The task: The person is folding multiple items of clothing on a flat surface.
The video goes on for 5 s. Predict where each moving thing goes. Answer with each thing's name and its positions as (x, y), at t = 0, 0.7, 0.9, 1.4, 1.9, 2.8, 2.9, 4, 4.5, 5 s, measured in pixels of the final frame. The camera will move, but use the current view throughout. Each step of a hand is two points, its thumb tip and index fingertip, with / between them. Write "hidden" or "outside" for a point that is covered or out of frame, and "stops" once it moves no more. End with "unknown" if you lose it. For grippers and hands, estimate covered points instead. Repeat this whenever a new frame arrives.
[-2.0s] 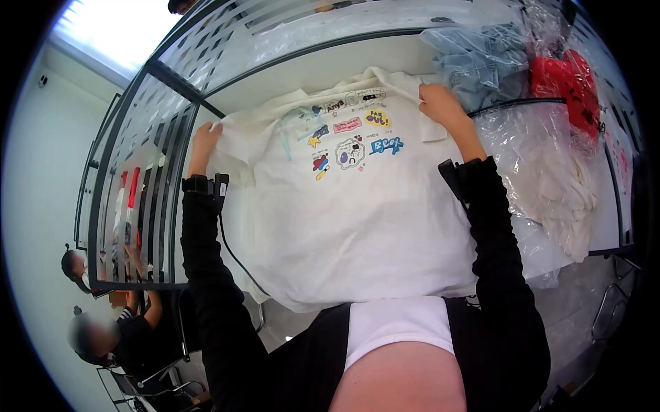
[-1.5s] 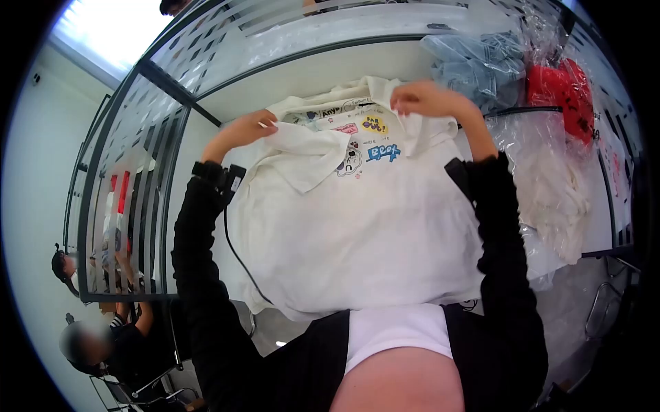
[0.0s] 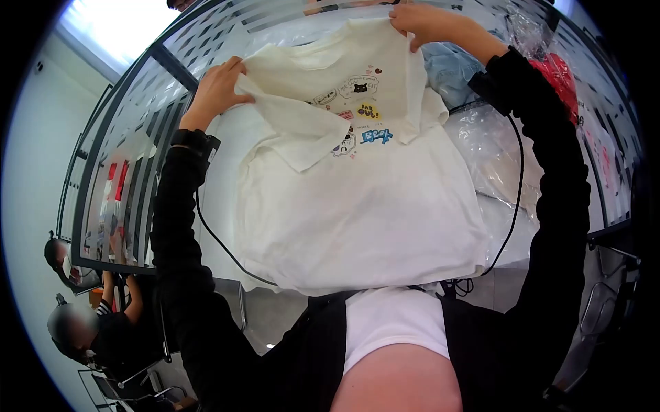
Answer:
white printed T-shirt: (356, 180) (356, 181) (355, 180) (349, 176) (351, 176) (348, 177) (347, 178) (346, 212) (347, 183) (338, 146)
left hand: (248, 95)/(243, 74) (251, 102)/(258, 102) (257, 105)/(255, 100) (218, 75)/(206, 74) (205, 61)/(211, 67) (224, 132)/(251, 113) (230, 141)/(251, 126) (225, 214)/(274, 186) (232, 130)/(247, 83) (210, 42)/(208, 6)
right hand: (409, 43)/(406, 32) (421, 48)/(413, 46) (420, 43)/(406, 40) (421, 10)/(422, 1) (426, 21)/(425, 28) (412, 29)/(388, 24) (413, 29)/(390, 27) (463, 89)/(435, 97) (423, 49)/(395, 43) outside

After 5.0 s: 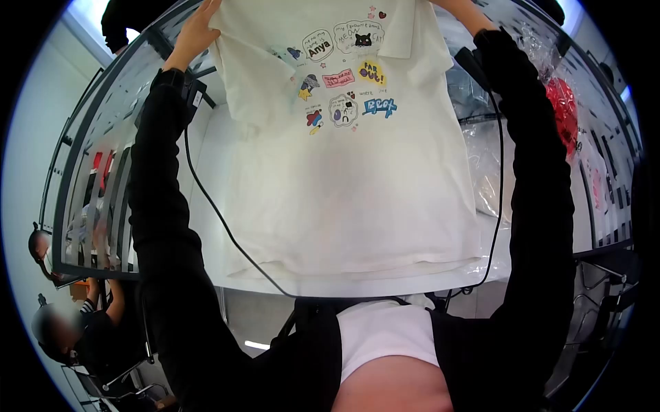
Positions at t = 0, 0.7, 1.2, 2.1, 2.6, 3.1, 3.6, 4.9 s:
white printed T-shirt: (345, 149) (347, 189) (354, 204) (349, 196) (349, 197) (363, 198) (354, 195) (395, 192)
left hand: (218, 24)/outside (254, 234)/(279, 229) (237, 235)/(241, 223) (231, 245)/(221, 244) (223, 254)/(212, 246) (219, 255)/(218, 250) (216, 265)/(215, 256) (324, 176)/(327, 119)
right hand: outside (439, 221)/(431, 213) (473, 210)/(471, 204) (455, 252)/(453, 235) (456, 250)/(455, 237) (476, 254)/(483, 232) (484, 252)/(483, 238) (479, 242)/(480, 235)

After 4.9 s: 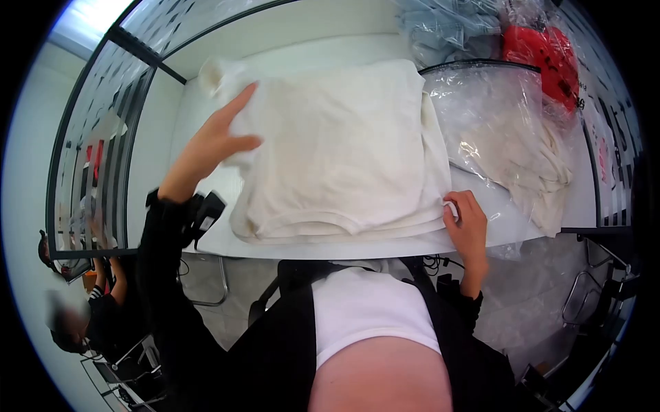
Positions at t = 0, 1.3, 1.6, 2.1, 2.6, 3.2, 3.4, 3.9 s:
white printed T-shirt: (335, 152) (377, 139) (381, 142) (374, 141) (368, 156) (328, 205) (310, 186) (310, 124)
left hand: (254, 143)/(258, 88) (326, 227)/(340, 205) (318, 220)/(326, 210) (307, 242)/(321, 212) (309, 254)/(332, 225) (282, 252)/(286, 242) (247, 194)/(255, 183) (288, 131)/(289, 108)
right hand: (449, 207)/(450, 200) (449, 196)/(456, 196) (465, 213)/(471, 217) (444, 202)/(455, 195) (455, 235)/(437, 201) (430, 232)/(424, 225) (437, 191)/(436, 172) (374, 119)/(370, 93)

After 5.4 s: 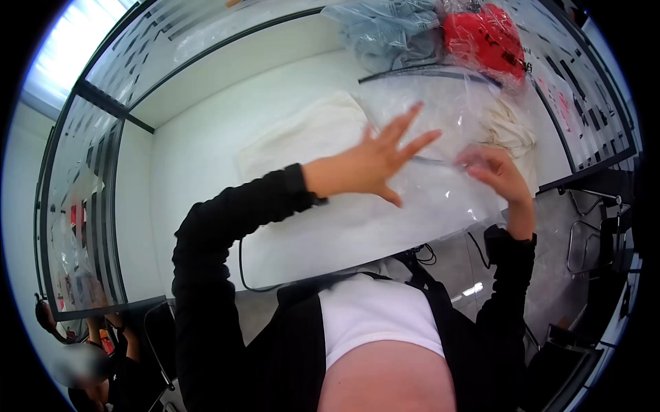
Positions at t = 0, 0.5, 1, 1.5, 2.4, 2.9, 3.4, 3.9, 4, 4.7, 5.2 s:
white printed T-shirt: (309, 142) (309, 142) (299, 162) (301, 183) hidden hidden hidden hidden hidden hidden hidden
cream floral dress: (505, 132) (505, 132) (505, 132) (505, 132) (505, 132) (485, 127) (495, 134) (423, 163) (403, 179) (333, 193) (311, 186)
left hand: (410, 196)/(440, 132) (41, 134)/(42, 123) (292, 144)/(277, 118) (304, 163)/(297, 146) (295, 148)/(297, 137) (359, 157)/(365, 150) (371, 167)/(376, 132) (314, 153)/(310, 126) (249, 122)/(246, 103) (284, 180)/(280, 160) (178, 75)/(170, 67)
right hand: (468, 178)/(458, 158) (487, 190)/(459, 154) (402, 158)/(400, 145) (407, 174)/(403, 166) (462, 149)/(464, 133) (492, 146)/(508, 112) (461, 182)/(472, 155) (461, 188)/(470, 141) (483, 136)/(492, 93) (397, 143)/(386, 115) (371, 110)/(375, 104)

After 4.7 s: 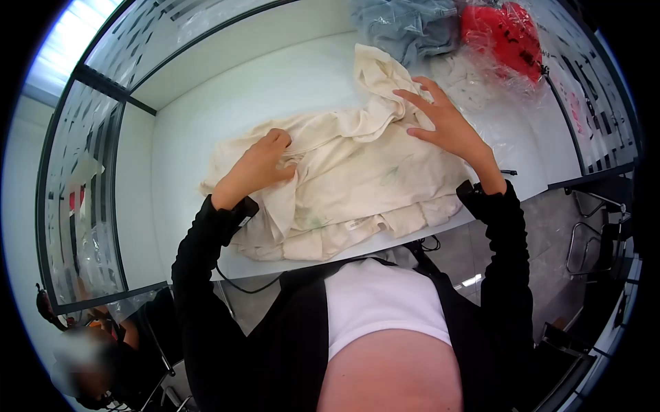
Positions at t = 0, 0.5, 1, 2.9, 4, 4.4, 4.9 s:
cream floral dress: (345, 180) (319, 172) (317, 193) hidden (277, 119) (308, 144) (320, 147)
left hand: (291, 164)/(287, 144) (180, 55)/(172, 46) (352, 164)/(372, 146) unknown
right hand: (411, 131)/(401, 100) (386, 95)/(390, 88) (376, 246)/(358, 224) unknown

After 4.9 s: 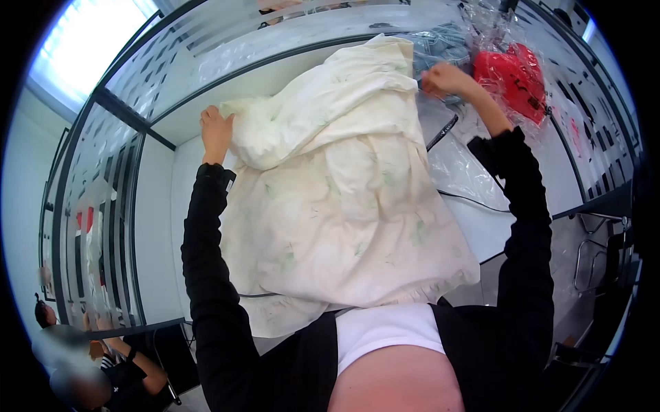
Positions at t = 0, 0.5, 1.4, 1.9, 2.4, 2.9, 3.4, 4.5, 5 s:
cream floral dress: (340, 191) (342, 203) (334, 214) (324, 217) (327, 211) (320, 222) (327, 239) (330, 205) (326, 202)
clear bag with plaid garment: (449, 139) (463, 120) (509, 182) stops
left hand: (233, 113)/(220, 107) (298, 148)/(290, 125) (240, 125)/(223, 126) (235, 133)/(232, 120) (217, 161)/(197, 149) (273, 339)/(274, 301) (228, 322)/(237, 308) (226, 137)/(208, 124) (216, 123)/(212, 108)
right hand: (412, 75)/(420, 87) (488, 93)/(474, 80) (464, 124)/(466, 119) (403, 137)/(409, 121) (373, 78)/(362, 58) (449, 285)/(430, 257) (472, 256)/(466, 249) (357, 95)/(354, 73) (353, 73)/(349, 59)

